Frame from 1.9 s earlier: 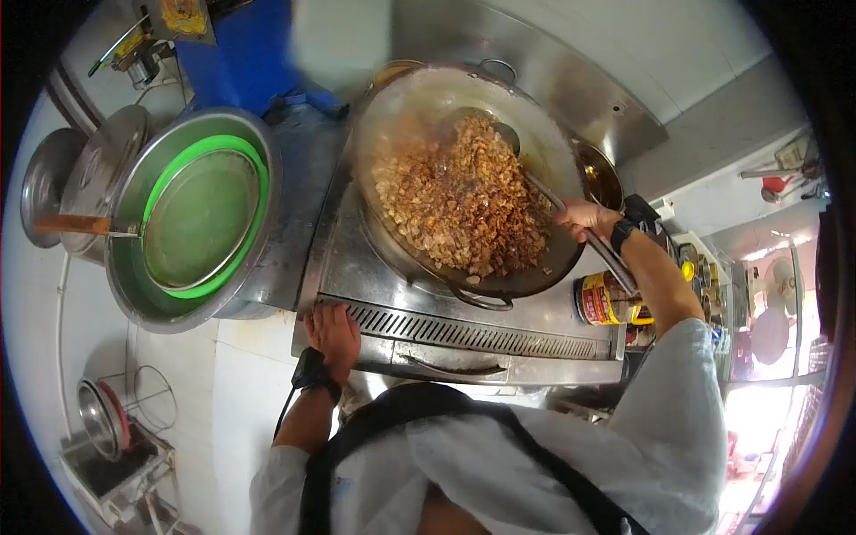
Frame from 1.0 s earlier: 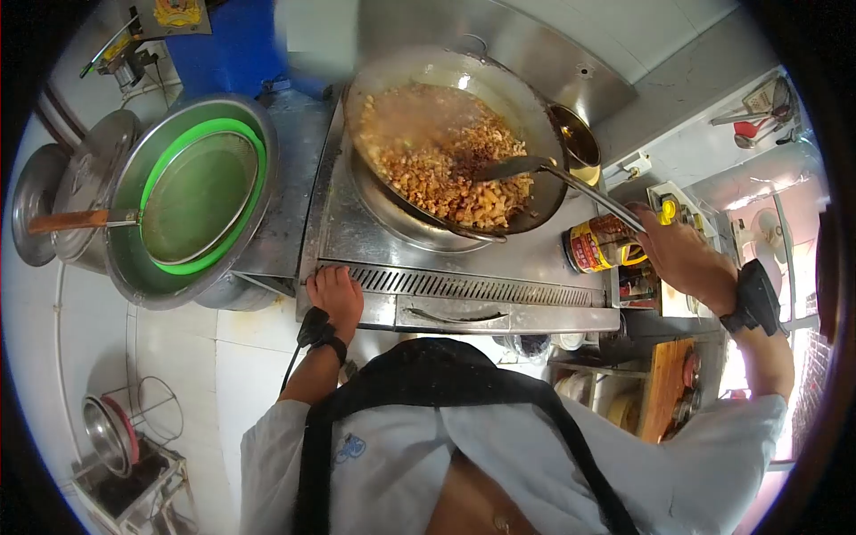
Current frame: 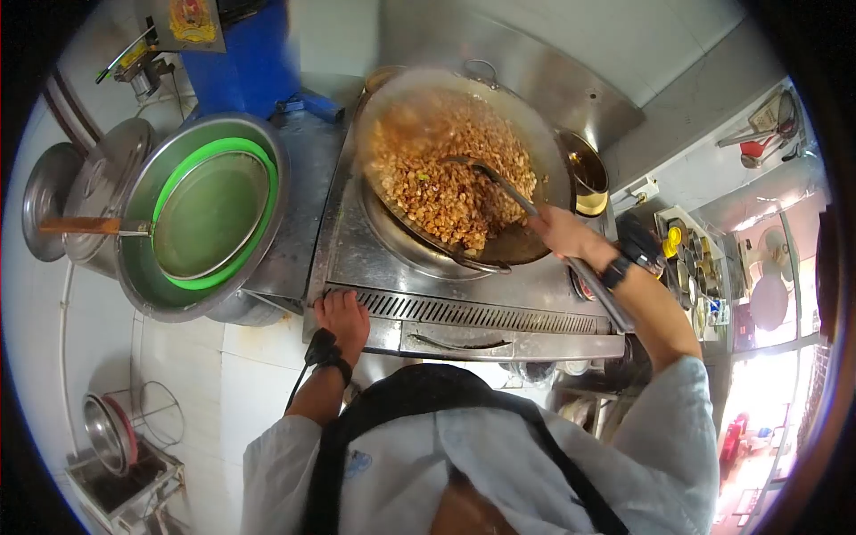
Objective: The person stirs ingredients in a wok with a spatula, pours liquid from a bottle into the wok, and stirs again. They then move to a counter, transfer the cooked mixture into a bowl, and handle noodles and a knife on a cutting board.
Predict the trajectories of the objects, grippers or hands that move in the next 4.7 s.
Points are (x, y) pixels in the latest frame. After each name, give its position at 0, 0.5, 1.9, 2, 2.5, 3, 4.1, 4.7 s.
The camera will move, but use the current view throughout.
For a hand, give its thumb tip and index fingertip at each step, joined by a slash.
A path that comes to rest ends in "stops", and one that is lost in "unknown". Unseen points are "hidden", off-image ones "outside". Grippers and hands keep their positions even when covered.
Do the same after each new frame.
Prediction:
long-handled metal ladle: (532, 211) (497, 155) (487, 108) (490, 121) (584, 183) (548, 237) (573, 262) (515, 214)
left hand: (358, 305)/(353, 294) (357, 304)/(351, 294) (356, 301)/(352, 291) (356, 303)/(352, 293) (357, 305)/(351, 295) (358, 303)/(353, 293) (357, 304)/(352, 292) (508, 277)/(495, 274)
right hand: (532, 221)/(543, 233) (478, 153)/(488, 162) (511, 117)/(509, 110) (517, 134)/(512, 126) (634, 205)/(637, 199) (560, 251)/(567, 249) (573, 276)/(581, 270) (521, 232)/(526, 224)

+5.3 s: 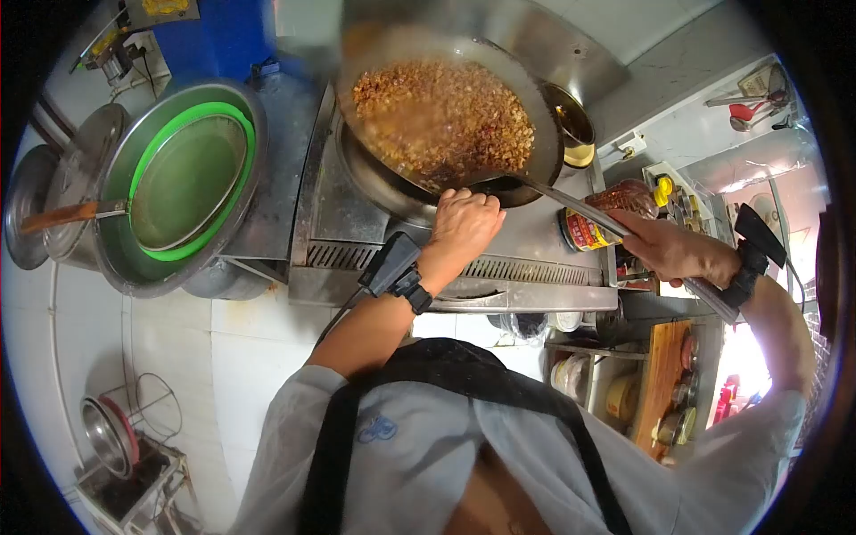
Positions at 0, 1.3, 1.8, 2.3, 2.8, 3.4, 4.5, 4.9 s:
long-handled metal ladle: (588, 213) (535, 158) (491, 104) (594, 175) (553, 146) (593, 169) (543, 158) (585, 131)
left hand: (500, 216)/(487, 214) (488, 217)/(489, 205) (404, 275)/(412, 260) (433, 252)/(443, 240) (494, 217)/(485, 207) (495, 216)/(482, 215) stops
right hand: (627, 239)/(611, 209) (564, 185)/(544, 150) (509, 119)/(487, 96) (643, 220)/(626, 191) (548, 160)/(549, 159) (603, 200)/(602, 197) (535, 165)/(549, 167) (606, 177)/(599, 168)

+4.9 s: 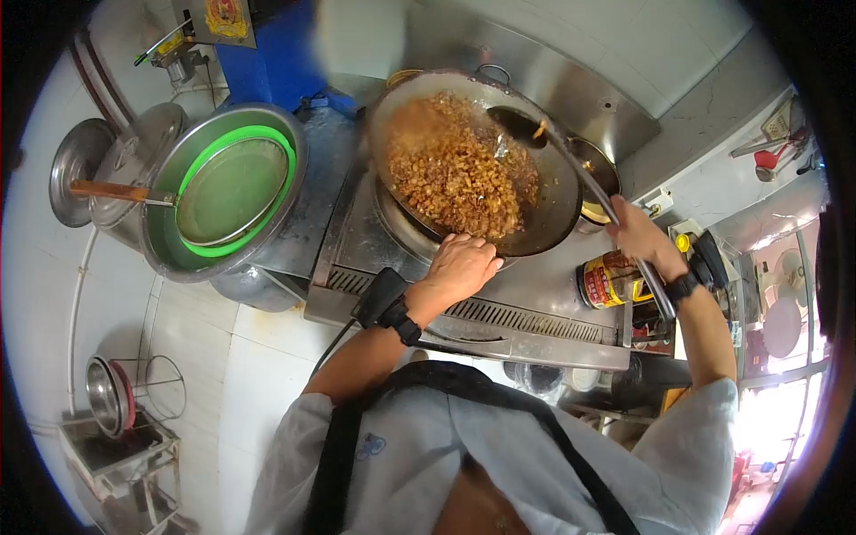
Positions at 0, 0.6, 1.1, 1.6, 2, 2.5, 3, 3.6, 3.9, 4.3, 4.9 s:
long-handled metal ladle: (591, 183) (528, 152) (582, 182) (528, 130) (514, 160) (564, 203) (618, 256) (522, 223) (542, 248) (538, 263) (544, 260)
right hand: (609, 230)/(604, 221) (537, 164)/(528, 156) (632, 224)/(624, 199) (530, 147)/(536, 149) (539, 187)/(534, 175) (634, 223)/(616, 193) (669, 289)/(671, 275) (519, 233)/(529, 231) (551, 273)/(551, 271) (570, 359)/(558, 361) (563, 305)/(564, 276)

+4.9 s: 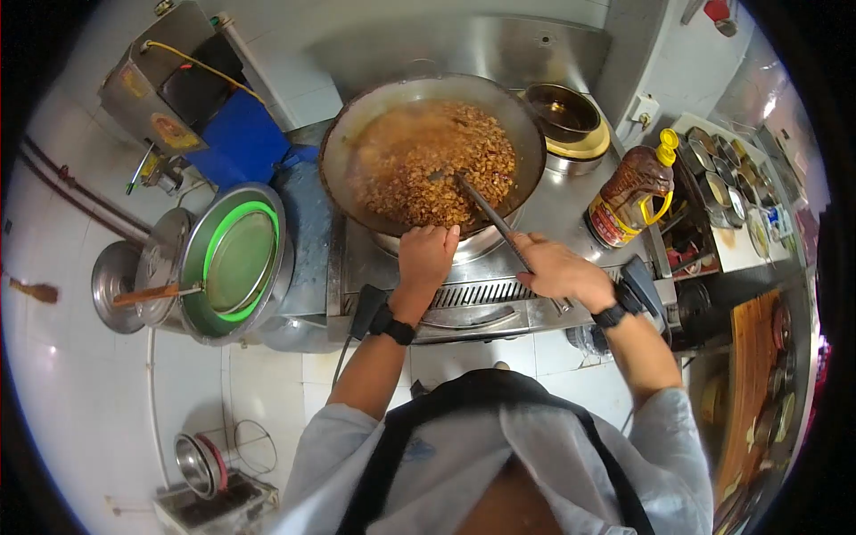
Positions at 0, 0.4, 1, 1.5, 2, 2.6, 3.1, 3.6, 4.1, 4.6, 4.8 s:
large metal wok: (432, 158) (431, 157) (415, 162) (418, 166) (419, 163) (415, 162) (416, 166) (414, 165) stops
long-handled metal ladle: (499, 222) (529, 153) (478, 162) (498, 115) (502, 181) (547, 158) (498, 166) (536, 135) (482, 211) (478, 175) (492, 161)
right hand: (531, 260)/(523, 229) (592, 216)/(576, 176) (566, 176)/(528, 153) (532, 137)/(521, 115) (571, 216)/(541, 179) (568, 187)/(561, 179) (523, 197)/(513, 185) (586, 175)/(581, 165) (516, 224)/(506, 228) (488, 190)/(497, 190) (539, 211)/(530, 200)

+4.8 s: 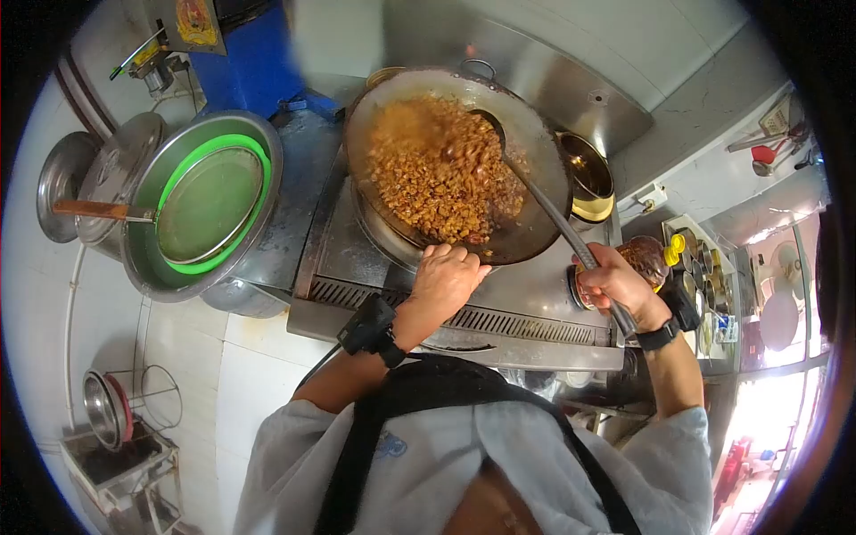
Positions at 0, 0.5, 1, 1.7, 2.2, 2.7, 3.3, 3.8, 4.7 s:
long-handled metal ladle: (555, 214) (537, 151) (503, 202) (556, 246) (552, 280) (552, 280) (544, 288) (497, 270) (505, 310)
sauce bottle with yellow cap: (626, 269) (626, 269) (626, 269) (626, 269) (626, 269) (626, 269) (632, 287) (640, 270) (612, 186)
left hand: (485, 272)/(468, 272) (486, 271)/(469, 270) (486, 271)/(468, 271) (485, 274)/(466, 274) (484, 272)/(468, 272) (475, 260)/(470, 257) (581, 301)/(577, 304) (535, 322)/(531, 330) (516, 349)/(527, 361)
right hand: (586, 282)/(577, 267) (559, 187)/(553, 180) (570, 255)/(543, 217) (612, 316)/(607, 280) (646, 313)/(643, 307) (640, 306)/(654, 301) (650, 286)/(641, 296) (650, 276)/(644, 278) (586, 206)/(606, 199)

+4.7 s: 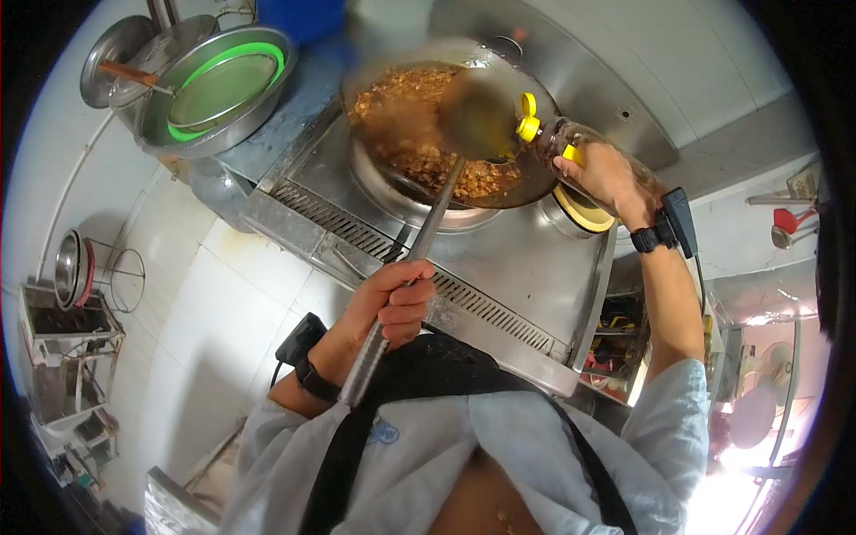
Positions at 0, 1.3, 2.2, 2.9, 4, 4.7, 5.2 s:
long-handled metal ladle: (428, 230) (424, 219) (423, 224) (381, 207) (503, 250) (503, 250) hidden
sauce bottle with yellow cap: (598, 160) (601, 148) (626, 137) (576, 195) (594, 376) (586, 439) (575, 444)
left hand: (416, 261)/(422, 275) (411, 243)/(417, 251) (409, 251)/(414, 261) (374, 241)/(373, 255) (654, 388)/(665, 343) (603, 461)/(635, 441) (606, 400)/(616, 383)
right hand: (558, 163)/(587, 169) (547, 148)/(573, 147) (569, 136)/(593, 134) (596, 155)/(598, 179) (595, 411)/(596, 402) (580, 459)/(578, 458) (576, 451)/(576, 450)

